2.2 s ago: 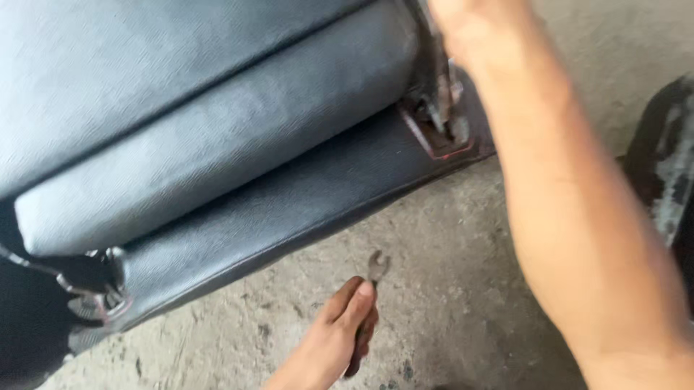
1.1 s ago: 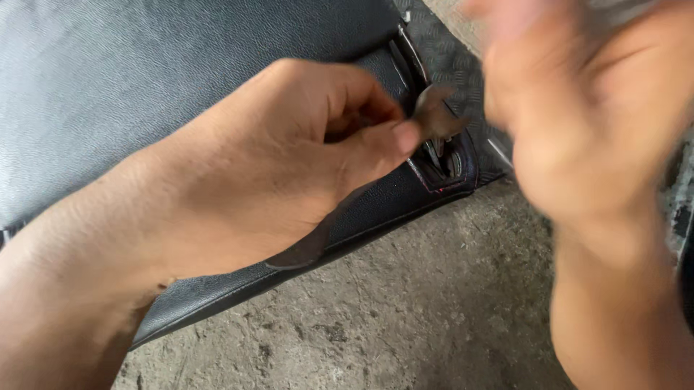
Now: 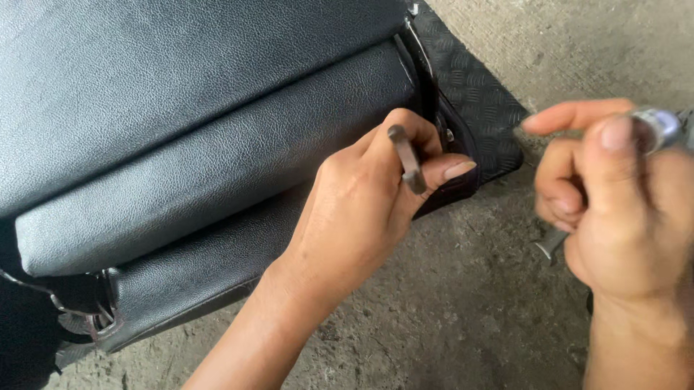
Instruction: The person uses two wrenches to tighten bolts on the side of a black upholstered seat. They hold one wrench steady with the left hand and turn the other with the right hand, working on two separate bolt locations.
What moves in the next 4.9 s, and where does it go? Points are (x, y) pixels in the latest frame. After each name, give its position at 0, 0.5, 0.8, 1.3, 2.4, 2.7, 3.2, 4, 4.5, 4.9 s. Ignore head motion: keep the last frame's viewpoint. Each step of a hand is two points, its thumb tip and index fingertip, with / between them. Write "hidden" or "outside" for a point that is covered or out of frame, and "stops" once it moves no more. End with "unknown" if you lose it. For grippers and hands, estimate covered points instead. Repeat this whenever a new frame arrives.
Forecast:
dark open-ended wrench: (408, 160) (400, 160) (423, 176) (423, 208) (407, 133) (409, 125) (409, 126) (403, 126) (405, 128) (397, 130)
silver combination wrench: (596, 190) (466, 245) (487, 248) (535, 263) (627, 165) (548, 74) (496, 60) (494, 67) (548, 212) (501, 54)
left hand: (471, 165)/(427, 149) (464, 174)/(418, 157) (470, 193)/(427, 169) (450, 186)/(437, 165) (452, 146)/(422, 134) (456, 132)/(426, 129) (456, 129)/(426, 125) (451, 132)/(423, 133) stops
right hand: (607, 130)/(539, 140) (453, 257)/(448, 183) (473, 266)/(451, 211) (460, 275)/(442, 208) (660, 174)/(621, 195) (595, 54)/(574, 100) outside/(541, 39) outside/(530, 40) outside/(594, 255) outside/(567, 17)

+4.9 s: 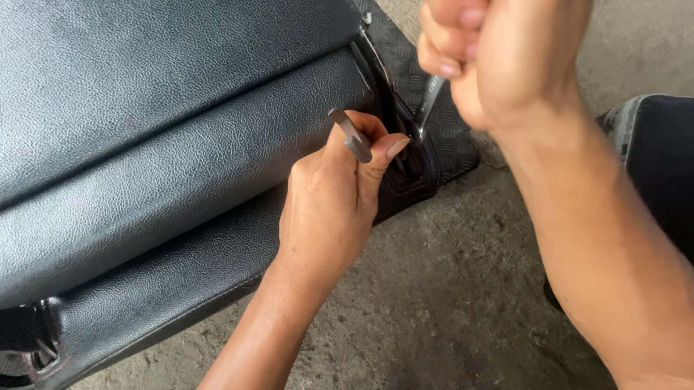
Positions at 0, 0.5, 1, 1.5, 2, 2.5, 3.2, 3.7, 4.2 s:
silver combination wrench: (445, 63) (479, 73) (484, 170) (443, 61) (386, 55) (443, 36) (485, 98) (392, 65) (451, 38)
right hand: outside/(500, 29) (605, 3)/(512, 85) (628, 217)/(521, 206) outside/(488, 22) outside/(365, 1) outside/(460, 23) (603, 44)/(485, 107) outside/(407, 2) outside

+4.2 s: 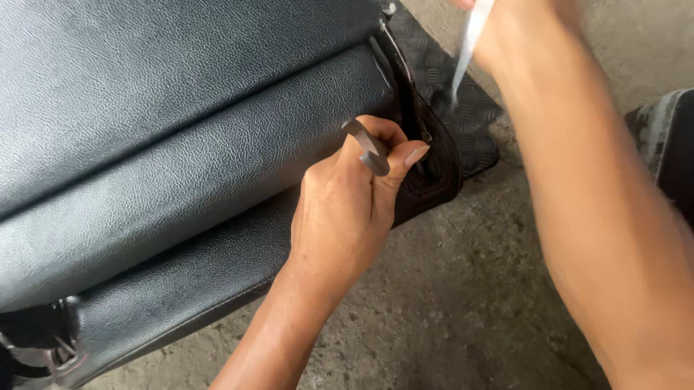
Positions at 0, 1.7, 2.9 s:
silver combination wrench: (475, 27) (470, 1) hidden

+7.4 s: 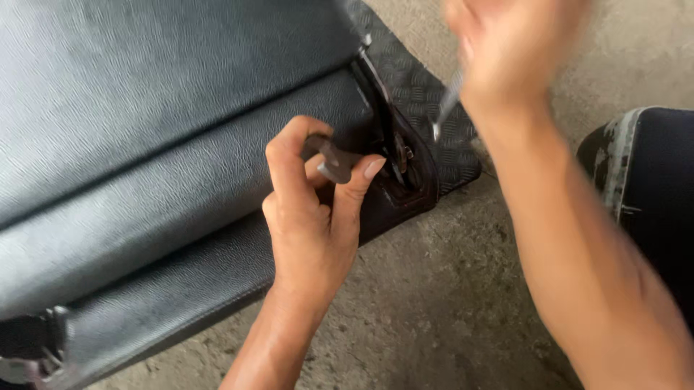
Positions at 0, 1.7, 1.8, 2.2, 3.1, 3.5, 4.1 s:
dark open-ended wrench: (339, 160) (339, 170) (338, 170) (340, 172) (335, 164) (342, 174) (340, 171)
silver combination wrench: (461, 70) (486, 104) (479, 100) (473, 98) (459, 93) (415, 96) hidden
left hand: (371, 156)/(318, 127) (375, 166)/(316, 144) (376, 166)/(318, 139) (379, 167)/(318, 140) (368, 160)/(312, 130) (384, 169)/(323, 138) (377, 164)/(319, 140)
right hand: outside (572, 37)/(480, 69) (559, 30)/(471, 61) unknown

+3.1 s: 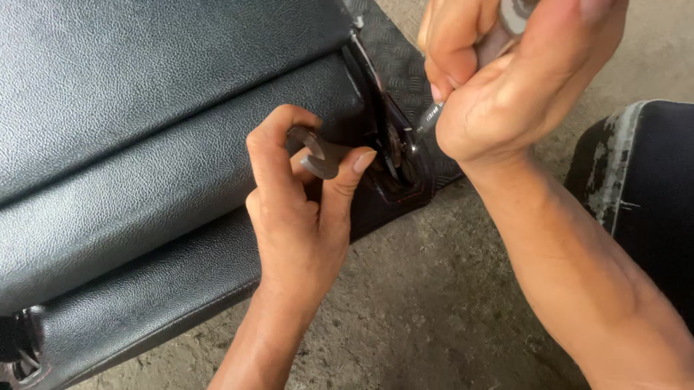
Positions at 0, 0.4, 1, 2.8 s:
silver combination wrench: (461, 78) (413, 83) hidden (466, 66)
left hand: (363, 150)/(304, 118) (380, 159)/(316, 126) (372, 154)/(311, 128) (362, 140)/(310, 110)
right hand: (584, 9)/outside outside/(401, 26) unknown

